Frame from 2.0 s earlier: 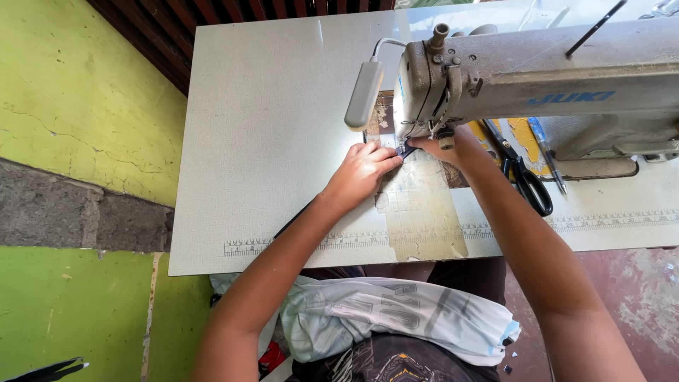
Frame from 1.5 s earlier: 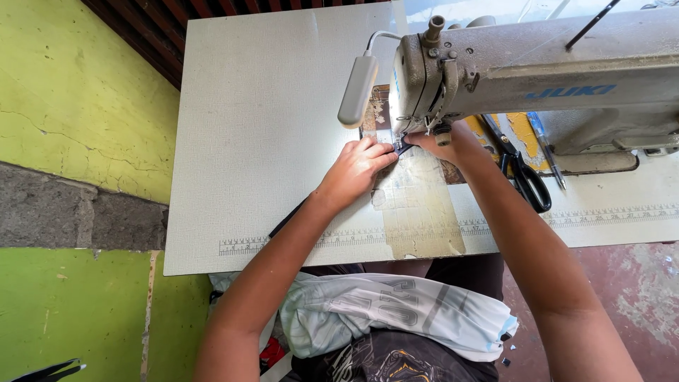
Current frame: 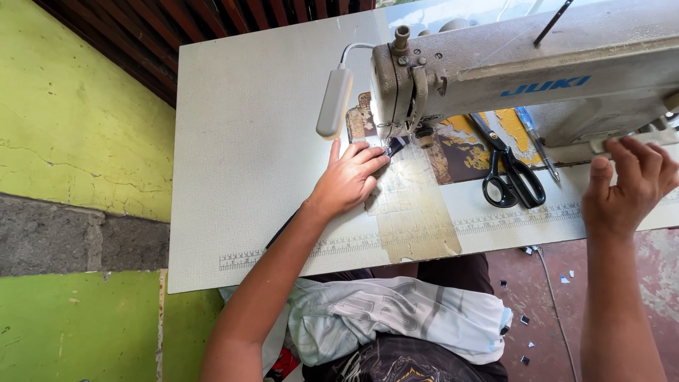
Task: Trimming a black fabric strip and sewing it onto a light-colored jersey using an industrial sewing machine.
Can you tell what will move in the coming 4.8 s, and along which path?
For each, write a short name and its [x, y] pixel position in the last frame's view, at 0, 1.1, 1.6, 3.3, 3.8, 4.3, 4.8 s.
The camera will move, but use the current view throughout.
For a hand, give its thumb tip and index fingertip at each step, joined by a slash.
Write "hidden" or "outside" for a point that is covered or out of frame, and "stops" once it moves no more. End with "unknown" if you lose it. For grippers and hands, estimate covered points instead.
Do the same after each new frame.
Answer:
black fabric strip: [289, 226] [285, 226] [295, 206] [308, 186] [313, 187] [297, 164] [278, 218]
left hand: [370, 174]/[386, 159] [366, 178]/[385, 162] [366, 172]/[383, 159] [380, 133]/[381, 133] [379, 135]/[379, 132] [339, 106]/[334, 96] [307, 164]/[320, 153]
right hand: [600, 160]/[605, 145] [584, 159]/[595, 150] [586, 158]/[594, 151] unknown

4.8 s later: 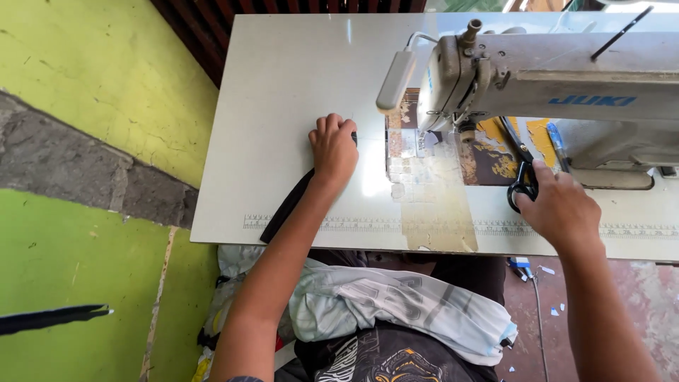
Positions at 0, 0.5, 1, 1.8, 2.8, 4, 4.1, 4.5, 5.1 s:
black fabric strip: [301, 189] [302, 194] [302, 193] [304, 190] [325, 186] [328, 186] [328, 186] [328, 186] [353, 199]
black-handled scissors: [525, 163] [438, 225] [393, 209] [449, 223] [461, 277] [536, 266] [553, 229] [528, 177] [526, 160]
left hand: [339, 143]/[353, 135] [350, 161]/[349, 153] [353, 160]/[349, 152] [382, 207]/[383, 161] [367, 246]/[379, 231] [454, 256]/[435, 228] [517, 329]/[521, 312] [383, 208]/[389, 210] [361, 183]/[369, 165]
right hand: [519, 193]/[539, 163] [465, 240]/[440, 216] [400, 216]/[388, 197] [463, 243]/[445, 210] [479, 305]/[451, 261] [549, 289]/[525, 239] [560, 248]/[543, 207] [531, 203]/[535, 167] [518, 185]/[531, 171]

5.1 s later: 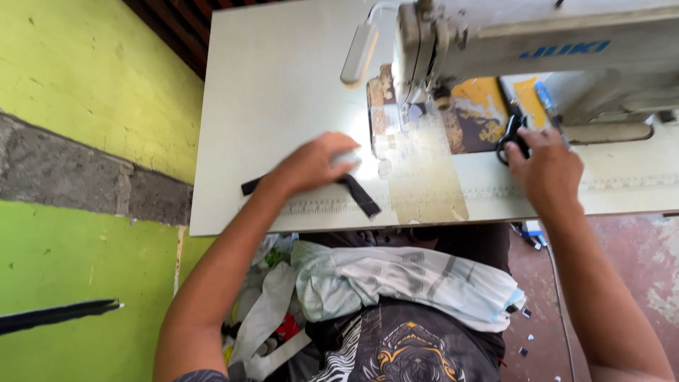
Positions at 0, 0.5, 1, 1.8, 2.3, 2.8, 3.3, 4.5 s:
black fabric strip: [342, 178] [385, 227] [432, 235] [429, 213] [413, 223] [409, 224] [411, 222] [383, 216]
left hand: [347, 162]/[355, 143] [415, 235]/[411, 227] [438, 230]/[428, 230] [423, 211]/[427, 208] [396, 217]/[410, 217] [401, 212]/[407, 217] [401, 214]/[406, 218] [381, 208]/[384, 210]
right hand: [508, 147]/[522, 132] [456, 205]/[446, 195] [437, 242]/[437, 228] [424, 208]/[427, 202] [423, 225]/[427, 229] [424, 216]/[421, 222] [420, 216]/[419, 221] [388, 220]/[387, 211]

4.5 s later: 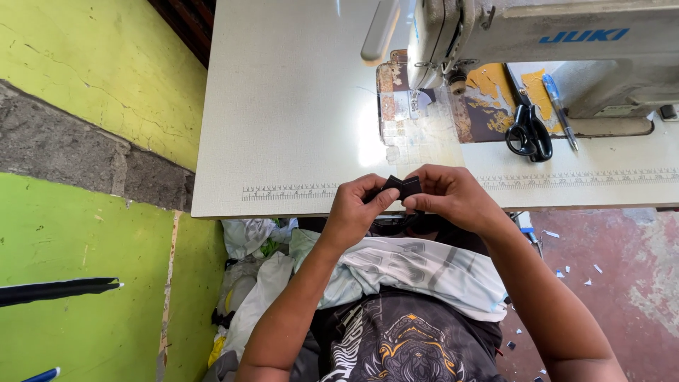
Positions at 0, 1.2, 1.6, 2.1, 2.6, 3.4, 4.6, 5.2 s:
black fabric strip: [398, 197] [288, 107] [336, 140] [364, 145] [352, 143] [352, 123] [343, 103] [344, 103]
left hand: [395, 190]/[397, 192] [271, 73]/[266, 71] [389, 165]/[386, 172] [418, 190]/[420, 179] [401, 148]/[404, 138] [411, 141]/[410, 119] [406, 116]/[404, 95] [406, 117]/[405, 94]
right hand: [402, 202]/[400, 193] [298, 78]/[301, 70] [408, 150]/[404, 154] [452, 153]/[428, 161] [450, 170]/[426, 169] [447, 150]/[419, 145] [439, 130]/[413, 119] [438, 130]/[414, 118]

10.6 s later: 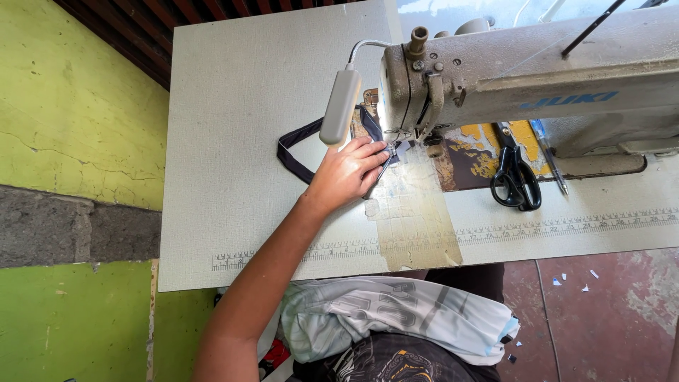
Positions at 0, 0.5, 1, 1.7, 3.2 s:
black fabric strip: [316, 143] [316, 143] [314, 143] [334, 147] [345, 145]
left hand: [381, 167]/[388, 159] [378, 167]/[388, 158] [377, 169]/[386, 159] [357, 197]/[357, 196] [386, 184]/[385, 158]

